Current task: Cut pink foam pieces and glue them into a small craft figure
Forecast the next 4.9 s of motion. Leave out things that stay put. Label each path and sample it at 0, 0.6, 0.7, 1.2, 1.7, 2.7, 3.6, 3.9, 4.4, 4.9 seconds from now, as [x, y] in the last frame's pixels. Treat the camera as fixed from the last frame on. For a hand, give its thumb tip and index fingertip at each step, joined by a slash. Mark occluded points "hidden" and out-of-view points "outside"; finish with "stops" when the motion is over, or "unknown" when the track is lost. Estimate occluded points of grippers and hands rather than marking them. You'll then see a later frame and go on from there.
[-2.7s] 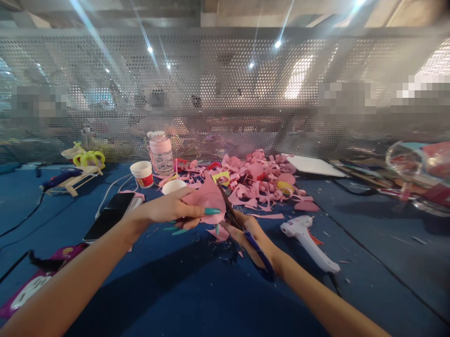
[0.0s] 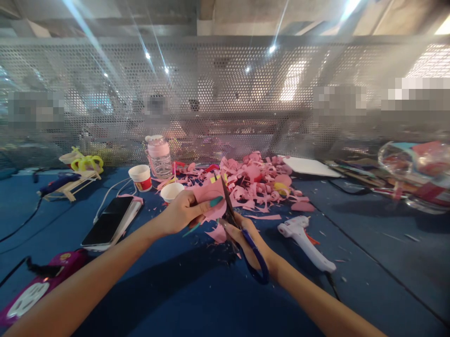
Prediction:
rounded pink foam piece: [212, 198] [212, 199] [211, 199] [211, 201] [210, 203] [206, 206] [205, 206] stops
left hand: [219, 205]/[202, 220] [220, 207]/[201, 218] [220, 207]/[201, 218] [218, 208]/[196, 224] [217, 210]/[195, 223] [213, 213]/[197, 219] [210, 212]/[196, 222] [207, 212]/[191, 222] [209, 213]/[193, 223] [209, 214]/[205, 222]
right hand: [221, 218]/[212, 216] [220, 221]/[216, 223] [220, 221]/[216, 223] [220, 220]/[216, 223] [219, 220]/[214, 223] [217, 226]/[206, 211] [215, 226]/[209, 227] [215, 230]/[214, 234] stops

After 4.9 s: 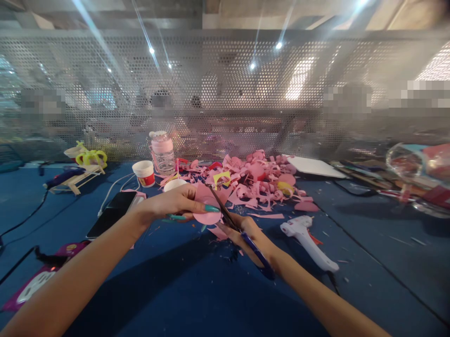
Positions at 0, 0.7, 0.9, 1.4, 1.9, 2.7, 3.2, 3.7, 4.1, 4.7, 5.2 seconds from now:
blue-handled scissors: [240, 230] [245, 215] [248, 211] [257, 210] [256, 210] [244, 224] stops
rounded pink foam piece: [207, 203] [208, 203] [212, 211] [220, 202] [220, 195] [223, 188] stops
left hand: [214, 211]/[210, 219] [216, 209]/[188, 215] [217, 219]/[189, 222] [225, 205]/[210, 212] [220, 195]/[214, 200] [224, 193]/[217, 186] [224, 197]/[218, 194] stops
right hand: [218, 228]/[220, 231] [227, 211]/[236, 225] [226, 213]/[228, 214] [232, 208]/[239, 209] [229, 208]/[241, 209] [229, 217]/[233, 222] stops

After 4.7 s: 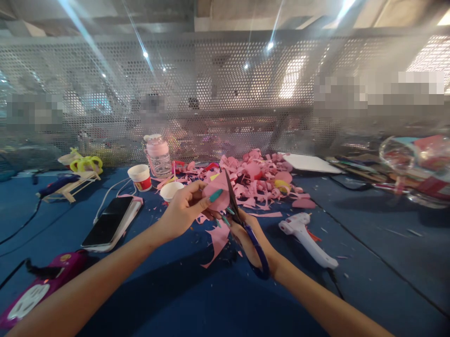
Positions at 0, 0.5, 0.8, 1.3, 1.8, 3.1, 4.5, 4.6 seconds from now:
blue-handled scissors: [240, 223] [240, 222] [240, 222] [240, 223] [240, 222] [238, 222] [246, 210] [247, 211]
rounded pink foam piece: [218, 192] [218, 191] [217, 191] [217, 194] [216, 194] [209, 195] [214, 207] [214, 207]
left hand: [218, 198]/[214, 194] [219, 197]/[215, 193] [219, 197]/[215, 193] [219, 196]/[215, 195] [220, 196]/[214, 195] [210, 197]/[204, 197] [221, 204]/[212, 206] [221, 205]/[213, 206]
right hand: [224, 218]/[228, 224] [224, 218]/[227, 224] [225, 216]/[227, 225] [221, 219]/[227, 225] [222, 218]/[227, 224] [220, 219]/[229, 228] [223, 213]/[227, 209] [223, 214]/[227, 210]

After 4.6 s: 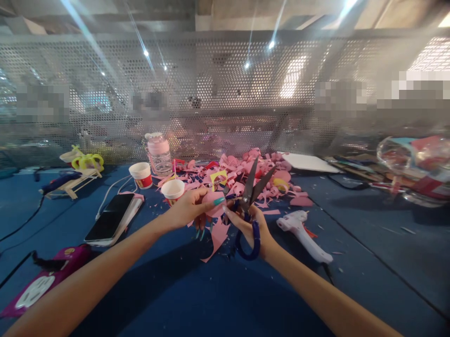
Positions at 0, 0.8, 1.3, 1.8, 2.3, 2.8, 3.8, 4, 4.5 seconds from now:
blue-handled scissors: [246, 208] [239, 220] stops
rounded pink foam piece: [214, 203] [213, 191] [215, 194] [215, 194] [215, 194] [215, 195] [212, 195] stops
left hand: [221, 201]/[213, 202] [217, 193]/[210, 195] [217, 196]/[215, 193] [218, 197]/[214, 197] [217, 198]/[216, 195] [217, 198]/[216, 193] [214, 198]/[208, 197] stops
right hand: [223, 210]/[227, 207] [221, 217]/[227, 220] [219, 217]/[226, 221] [219, 218]/[228, 222] stops

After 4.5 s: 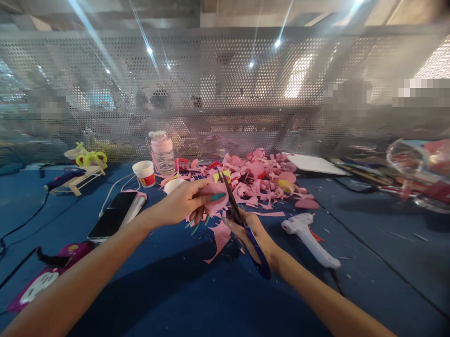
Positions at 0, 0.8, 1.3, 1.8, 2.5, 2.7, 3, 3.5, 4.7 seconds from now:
rounded pink foam piece: [215, 196] [213, 195] [211, 196] [210, 196] [209, 198] [210, 201] [210, 202] [208, 202] [206, 206]
left hand: [217, 198]/[212, 200] [212, 198]/[215, 196] [208, 198]/[212, 197] [207, 200]/[204, 198] [214, 202]/[200, 203] [213, 204]/[200, 206] [212, 205]/[199, 206] [210, 206]/[197, 206] [208, 211]/[201, 213]
right hand: [222, 219]/[231, 227] [222, 218]/[229, 226] [221, 220]/[225, 226] [220, 222]/[230, 229] [221, 223]/[227, 228] [219, 223]/[225, 228] [219, 222]/[224, 227] [219, 225]/[220, 226] unknown

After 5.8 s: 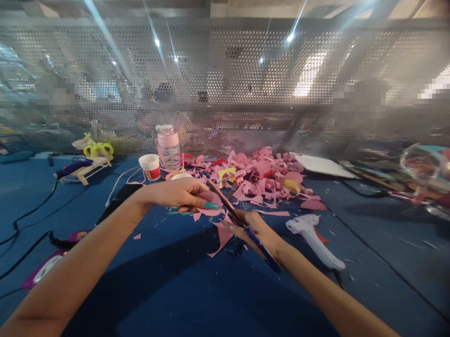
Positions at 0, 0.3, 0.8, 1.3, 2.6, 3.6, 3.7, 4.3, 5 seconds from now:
blue-handled scissors: [241, 222] [241, 222] [241, 222] [253, 207] [244, 200] [245, 200] [243, 203] [247, 196] [246, 195]
rounded pink foam piece: [210, 204] [210, 204] [209, 204] [213, 185] [214, 188] [200, 191] [194, 198] [206, 233] [208, 227]
left hand: [212, 210]/[216, 211] [211, 210]/[218, 212] [211, 209]/[207, 212] [219, 186]/[220, 175] [213, 196]/[215, 181] [202, 198]/[197, 185] [196, 205]/[194, 195] [207, 230]/[209, 218] [192, 212]/[196, 198]
right hand: [223, 225]/[232, 229] [222, 225]/[234, 231] [224, 224]/[242, 230] [240, 200]/[247, 212] [242, 206]/[251, 208] [236, 209]/[247, 206] [231, 219]/[244, 208] [245, 208]/[254, 204] [251, 205]/[261, 201]

